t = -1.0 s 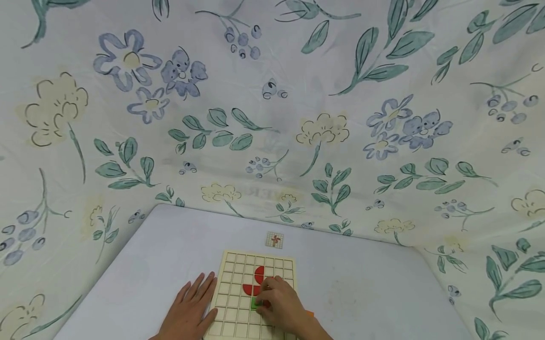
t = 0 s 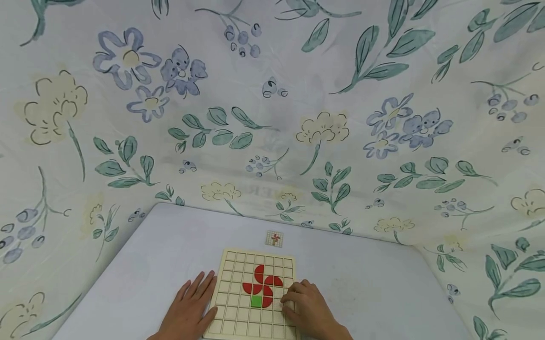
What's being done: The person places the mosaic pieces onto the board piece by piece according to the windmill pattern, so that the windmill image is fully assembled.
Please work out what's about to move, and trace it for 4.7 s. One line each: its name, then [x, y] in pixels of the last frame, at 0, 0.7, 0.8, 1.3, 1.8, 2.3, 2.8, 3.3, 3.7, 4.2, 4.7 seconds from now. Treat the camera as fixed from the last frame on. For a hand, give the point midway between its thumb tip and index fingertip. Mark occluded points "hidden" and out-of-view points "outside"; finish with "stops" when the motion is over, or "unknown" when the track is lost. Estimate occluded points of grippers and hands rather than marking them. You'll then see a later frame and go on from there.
orange square tile: hidden [310, 315] [311, 315] [313, 313] [305, 308] [282, 308] [260, 314] [256, 316] stops
right hand: [276, 307] [297, 318] [299, 319] [300, 317] [292, 308] [270, 308] [248, 317] [242, 319] [243, 320] [245, 322] [261, 322]

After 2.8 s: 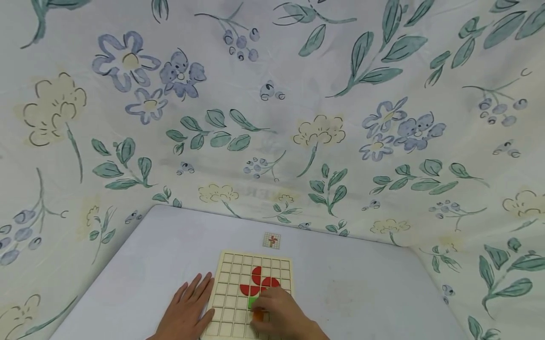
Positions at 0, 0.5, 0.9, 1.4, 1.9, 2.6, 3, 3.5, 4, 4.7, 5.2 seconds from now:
green square tile: [311, 334] [311, 334] [311, 334] [311, 334] [311, 334] [311, 334] [313, 330] [316, 327] [318, 335] [294, 320] [264, 322]
right hand: [245, 318] [240, 320] [240, 321] [242, 323] [258, 323] [285, 327] [291, 329] [298, 328] [304, 339] [282, 321] [252, 325]

